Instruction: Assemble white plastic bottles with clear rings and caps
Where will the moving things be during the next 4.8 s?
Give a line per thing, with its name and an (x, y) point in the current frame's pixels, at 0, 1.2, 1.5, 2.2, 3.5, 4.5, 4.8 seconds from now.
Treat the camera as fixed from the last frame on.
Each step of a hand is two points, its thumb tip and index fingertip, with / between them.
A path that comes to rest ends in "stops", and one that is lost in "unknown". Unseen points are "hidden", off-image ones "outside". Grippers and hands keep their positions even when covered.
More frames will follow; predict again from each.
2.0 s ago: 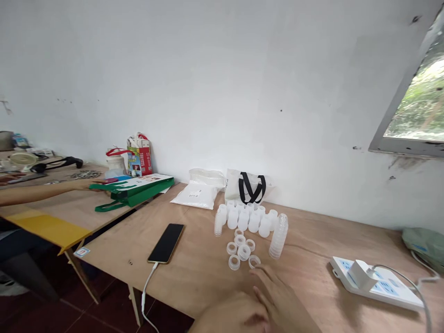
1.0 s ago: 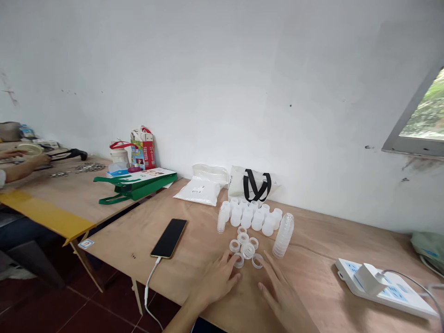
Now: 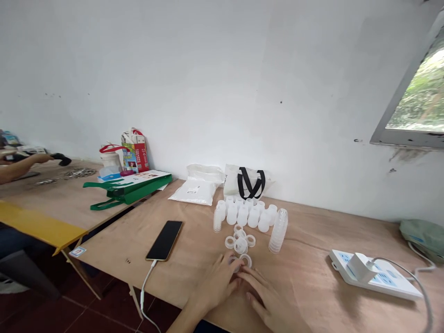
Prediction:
clear plastic screw ring: (233, 261) (226, 260) (226, 260) (226, 268) (230, 265) stops
clear plastic screw ring: (246, 262) (241, 252) (241, 252) (233, 255) stops
clear plastic screw ring: (241, 245) (248, 233) (250, 234) (256, 236) stops
clear plastic screw ring: (250, 240) (264, 237) stops
left hand: (237, 282)/(246, 270) (236, 296)/(242, 261) (236, 295)/(241, 271) (226, 278)/(235, 253) (221, 216)/(218, 210) (226, 253)/(224, 247) (225, 253)/(223, 244)
right hand: (249, 295)/(237, 275) (250, 243)/(244, 233) (260, 246)/(243, 230) (248, 261)/(236, 259) (245, 253)/(234, 246) (247, 253)/(234, 245) (251, 252)/(230, 243)

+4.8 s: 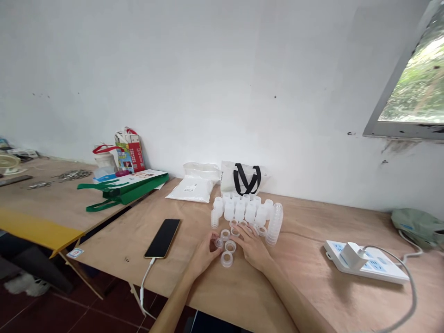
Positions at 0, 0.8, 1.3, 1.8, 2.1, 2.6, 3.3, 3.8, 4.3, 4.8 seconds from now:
clear silicone nipple: (219, 243) (217, 245) (213, 256) (215, 258) stops
pair of white plastic bottles: (219, 204) (219, 204) (219, 204) (219, 204) (219, 204) (218, 205) (218, 206) (205, 197) (246, 228) (250, 261)
left hand: (222, 248)/(221, 240) (222, 250)/(223, 242) (216, 261)/(217, 252) (212, 267)/(216, 253) (224, 260)/(223, 256) (221, 206)/(223, 205) (223, 200)/(219, 197) (203, 190)/(201, 185) (235, 215)/(242, 204) (249, 247)/(259, 240)
right hand: (248, 246)/(227, 238) (243, 233)/(236, 232) (245, 235)/(235, 230) (261, 222)/(258, 210) (275, 213)/(292, 199) (272, 217)/(282, 206) (276, 221)/(286, 209) stops

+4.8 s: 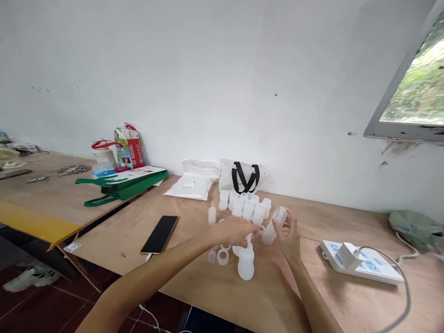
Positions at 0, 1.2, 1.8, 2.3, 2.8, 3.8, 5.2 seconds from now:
pair of white plastic bottles: (245, 258) (243, 257) (240, 258) (237, 255) (236, 255) (239, 249) (239, 249)
clear dome cap: hidden hidden hidden hidden (264, 240) hidden (254, 263)
clear dome cap: hidden hidden hidden hidden (267, 237) (258, 249) (258, 249)
left hand: (245, 244)/(255, 238) (246, 246)/(249, 243) (241, 246)/(245, 246) (240, 243)/(244, 242) (238, 240)/(242, 242) (221, 228)/(218, 239) (204, 243)/(205, 253)
right hand: (274, 220)/(285, 208) (273, 220)/(283, 209) (273, 220)/(284, 208) (280, 221)/(297, 211) (263, 243)/(268, 231) unknown

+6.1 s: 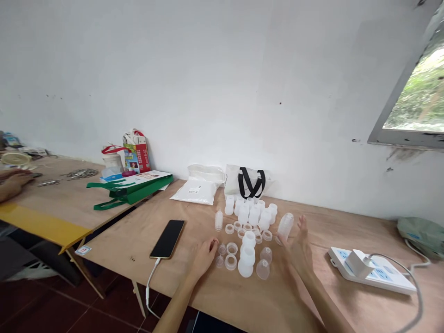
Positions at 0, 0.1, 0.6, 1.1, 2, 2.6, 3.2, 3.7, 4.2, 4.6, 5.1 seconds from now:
clear plastic screw ring: (230, 263) (230, 263) (230, 263) (230, 263) (234, 262) (235, 277) (235, 273) (236, 274) (243, 277) (247, 278) (245, 280)
clear silicone nipple: (219, 262) (219, 262) (219, 262) (219, 262) (223, 263) (223, 269) (224, 265) (232, 272) (241, 276) (247, 276) (244, 278)
left hand: (216, 241)/(218, 248) (216, 241)/(219, 248) (217, 243)/(219, 248) (211, 258)/(221, 238) (232, 274)/(236, 257) (224, 274)/(225, 269) (230, 275)/(228, 268) (236, 284)/(236, 258) (248, 280)/(240, 270) (250, 289)/(242, 281) (242, 290)/(237, 291)

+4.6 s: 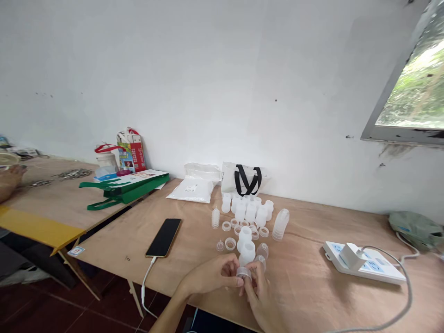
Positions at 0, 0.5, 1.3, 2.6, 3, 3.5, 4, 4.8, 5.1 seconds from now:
clear plastic screw ring: (243, 274) (241, 276) (238, 271) (245, 271) (234, 249) (241, 262) (233, 250) (236, 259) (236, 255)
clear silicone nipple: (243, 272) (241, 274) (238, 270) (245, 270) (234, 248) (241, 261) (233, 249) (236, 258) (236, 254)
clear dome cap: (260, 263) (260, 263) (260, 263) (260, 263) (260, 263) (260, 263) (261, 263) (263, 263) (270, 256)
clear dome cap: (262, 251) (262, 251) (262, 251) (262, 251) (262, 251) (262, 251) (263, 250) (264, 249) (271, 244)
left hand: (246, 285)/(238, 276) (238, 286)/(233, 287) (235, 268)/(233, 277) (241, 273)/(234, 279) (232, 248)/(229, 259) (238, 258)/(233, 269) (232, 245)/(228, 259) (234, 255)/(234, 265) (235, 252)/(234, 260)
right hand: (244, 273)/(243, 277) (240, 274)/(240, 279) (238, 273)/(237, 272) (243, 269)/(243, 276) (240, 278)/(236, 258) (245, 276)/(239, 260) (245, 263)/(253, 244) (262, 267)/(259, 251) (268, 257)/(266, 246)

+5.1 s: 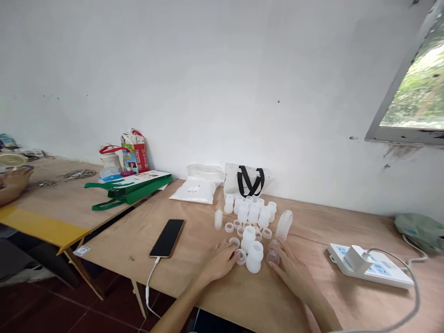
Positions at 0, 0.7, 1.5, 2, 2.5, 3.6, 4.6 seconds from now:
clear plastic screw ring: (239, 256) (238, 253) (237, 248) (252, 261) (257, 265) (260, 267) (260, 267)
clear silicone nipple: (239, 255) (238, 252) (237, 247) (252, 257) (256, 262) (259, 263) (260, 265)
pair of white plastic bottles: (253, 250) (253, 249) (254, 240) stops
left hand: (238, 254)/(238, 262) (238, 249)/(235, 258) (235, 245)/(234, 254) (247, 264)/(245, 272) (251, 272)/(249, 278) (256, 278)/(252, 282) (262, 277)/(257, 282)
right hand: (272, 259)/(269, 248) (253, 259)/(252, 241) (257, 252)/(256, 236) (251, 261)/(252, 265) (254, 263)/(256, 274) (259, 265)/(259, 271) (259, 271)/(252, 265)

